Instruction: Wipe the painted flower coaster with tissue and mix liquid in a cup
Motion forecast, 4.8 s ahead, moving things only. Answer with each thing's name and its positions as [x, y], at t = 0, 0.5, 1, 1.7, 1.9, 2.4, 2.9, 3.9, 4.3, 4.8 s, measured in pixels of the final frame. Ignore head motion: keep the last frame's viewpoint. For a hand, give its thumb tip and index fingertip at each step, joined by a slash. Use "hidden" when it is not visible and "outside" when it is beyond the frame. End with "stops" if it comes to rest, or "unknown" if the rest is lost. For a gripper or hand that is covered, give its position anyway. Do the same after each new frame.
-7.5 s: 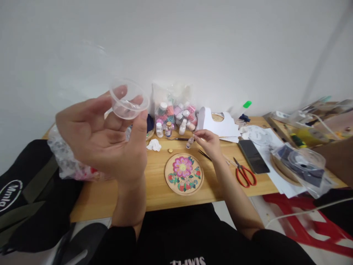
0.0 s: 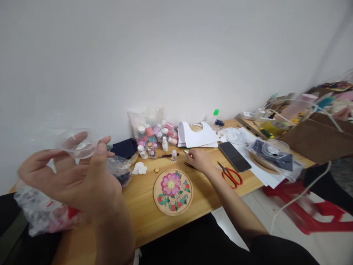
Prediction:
clear plastic cup with hinged lid: hidden [124, 157] [143, 168] [147, 169] [148, 169] [148, 172] [121, 182] [6, 261] outside outside
right hand: [185, 158]/[188, 155] [204, 170]/[204, 178] [205, 178]/[202, 178] [226, 173]/[222, 170] [224, 180]/[221, 173] [225, 187]/[224, 178] [222, 174]/[223, 166] [217, 166]/[220, 162] [135, 173]/[132, 163] [86, 209]/[86, 205]

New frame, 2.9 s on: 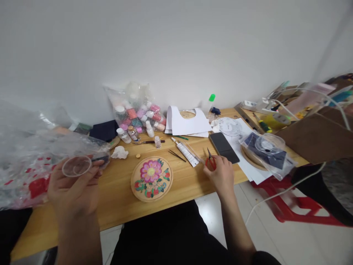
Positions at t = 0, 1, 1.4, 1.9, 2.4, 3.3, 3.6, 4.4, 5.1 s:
clear plastic cup with hinged lid: [77, 167] outside outside outside outside hidden hidden hidden hidden
translucent plastic bag with red print: [41, 166] [41, 166] [41, 166] [39, 176] [52, 185] outside outside outside outside
left hand: [100, 167]/[80, 161] outside outside outside outside unknown
right hand: [207, 166]/[210, 158] [202, 157]/[207, 153] [106, 158]/[105, 147] [52, 190]/[55, 185] [45, 241]/[55, 234] outside [64, 183]/[65, 182] [78, 131]/[102, 132] [24, 119]/[55, 117]

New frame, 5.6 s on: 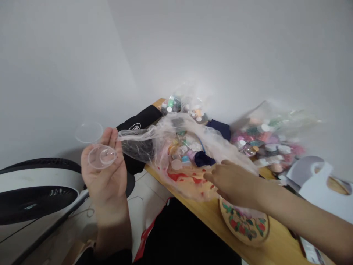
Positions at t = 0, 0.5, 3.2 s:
clear plastic cup with hinged lid: [102, 157] [119, 151] [138, 156]
translucent plastic bag with red print: [185, 156] [184, 141] [187, 179]
left hand: [131, 158]/[100, 147] [137, 153]/[119, 144] [150, 160]/[140, 146]
right hand: [222, 187]/[207, 179] [196, 140]/[207, 108] [182, 191]/[181, 180]

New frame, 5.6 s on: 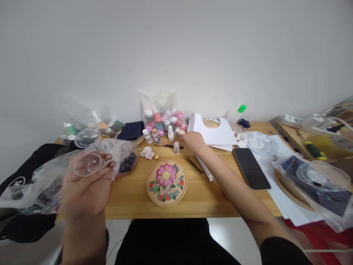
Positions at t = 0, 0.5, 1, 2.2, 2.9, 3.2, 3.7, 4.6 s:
clear plastic cup with hinged lid: [88, 164] [67, 173] [57, 181] [78, 187] [110, 174] [123, 169] [133, 132] [130, 145]
thin gold wire: hidden hidden hidden hidden [205, 156] [205, 156] [204, 152] [198, 122]
left hand: [109, 169]/[91, 156] [88, 175]/[73, 164] [76, 183]/[61, 174] [94, 190]/[80, 179] unknown

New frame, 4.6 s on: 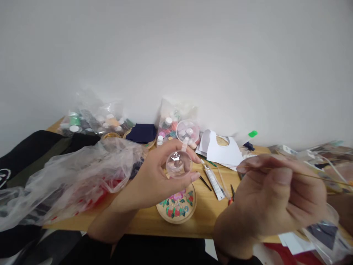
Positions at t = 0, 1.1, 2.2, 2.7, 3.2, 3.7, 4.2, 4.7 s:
clear plastic cup with hinged lid: [178, 163] [179, 163] [184, 166] [184, 166] [184, 161] stops
thin gold wire: [306, 175] hidden [240, 223] [237, 211] [237, 205] [235, 193] [235, 196] [236, 190]
left hand: [198, 172]/[196, 163] [192, 167]/[192, 162] [192, 166]/[194, 168] [190, 163]/[195, 167] [190, 163]/[197, 159] [189, 162]/[196, 160] [191, 163]/[199, 160] [194, 163]/[200, 160]
right hand: [277, 167]/[275, 159] [242, 186]/[240, 186] [207, 177]/[197, 180] [207, 176]/[198, 177] [208, 174]/[202, 172] [207, 169]/[201, 167] [204, 172]/[199, 171] [207, 170]/[202, 170]

